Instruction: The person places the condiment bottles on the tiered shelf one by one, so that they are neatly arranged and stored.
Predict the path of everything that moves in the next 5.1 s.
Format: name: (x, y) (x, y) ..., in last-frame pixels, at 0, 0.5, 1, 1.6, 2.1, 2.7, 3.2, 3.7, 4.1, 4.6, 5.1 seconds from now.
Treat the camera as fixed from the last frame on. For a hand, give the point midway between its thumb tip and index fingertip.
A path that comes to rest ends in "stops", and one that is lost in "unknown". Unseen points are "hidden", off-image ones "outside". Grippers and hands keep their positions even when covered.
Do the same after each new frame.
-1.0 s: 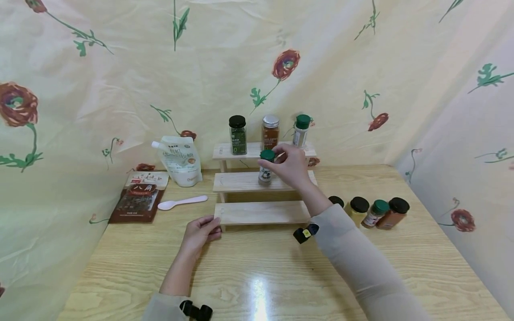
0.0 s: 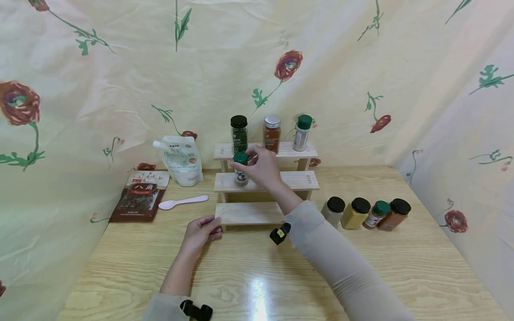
black-capped jar of gray powder: (333, 211) (333, 211) (333, 211) (333, 211) (333, 211) (333, 211) (336, 212) (337, 213) (337, 210) (338, 198) (335, 186)
right hand: (246, 160) (252, 166) (277, 173) (298, 177) (318, 181) (337, 193) (340, 205) (341, 207) (342, 202) (345, 189) (343, 177)

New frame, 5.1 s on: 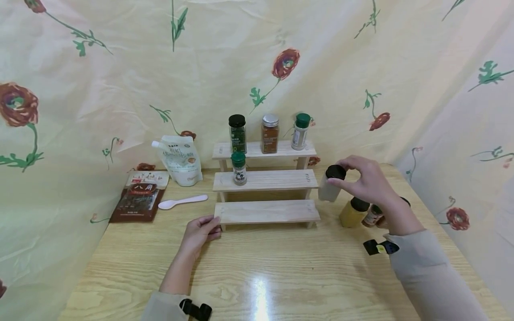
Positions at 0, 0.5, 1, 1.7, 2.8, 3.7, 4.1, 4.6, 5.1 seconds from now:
black-capped jar of gray powder: (332, 184) (324, 177) (307, 171) (283, 169) (273, 167) stops
right hand: (341, 175) (334, 169) (316, 163) (289, 161) (283, 157) (315, 169) (324, 174) (338, 182) (349, 186)

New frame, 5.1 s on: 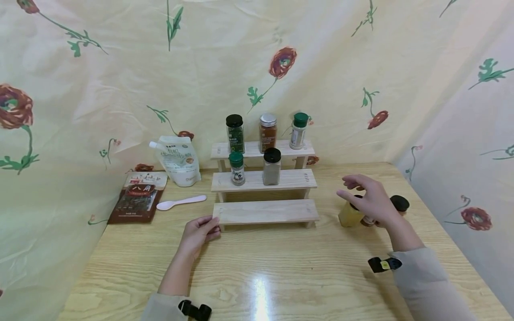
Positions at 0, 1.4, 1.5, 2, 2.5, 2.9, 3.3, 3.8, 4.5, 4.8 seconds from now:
black-capped jar of yellow powder: (351, 213) (353, 212) (351, 210) (348, 196) (342, 181) (336, 172) (325, 168) (309, 167) (302, 166) (302, 166)
right hand: (348, 186) (363, 203) (362, 202) (358, 188) (354, 172) (346, 162) (336, 159) (318, 158) (310, 157) (324, 156)

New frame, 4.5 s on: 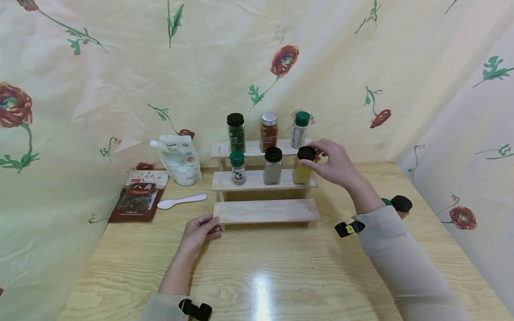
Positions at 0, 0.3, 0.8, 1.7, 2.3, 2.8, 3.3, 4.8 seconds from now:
small green-capped bottle of red spice: (385, 202) (385, 202) (385, 202) (385, 202) (383, 215) (382, 210) (373, 202) (321, 202)
right hand: (312, 156) (326, 155) (362, 161) (384, 192) (386, 208) (386, 200) (376, 192) (327, 193)

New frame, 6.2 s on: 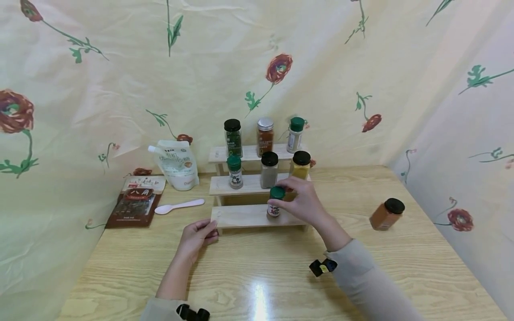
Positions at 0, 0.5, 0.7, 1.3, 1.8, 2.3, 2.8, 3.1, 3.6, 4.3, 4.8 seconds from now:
small green-capped bottle of red spice: (275, 202) (264, 204) (259, 203) (253, 205) stops
right hand: (279, 196) (267, 197) (262, 197) (255, 199) (262, 199) (286, 201) (317, 197) (330, 196) (356, 194) (389, 197) (399, 203)

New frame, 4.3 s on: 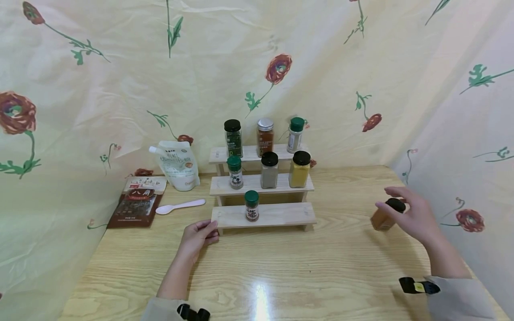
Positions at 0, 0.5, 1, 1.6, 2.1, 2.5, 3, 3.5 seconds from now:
black-capped jar of orange-red powder: (387, 214) (388, 215) (388, 213) (376, 211) (359, 206) (341, 203) (317, 202) (295, 205)
right hand: (390, 197) (400, 203) (398, 204) (388, 203) (368, 198) (350, 196) (327, 195) (304, 197)

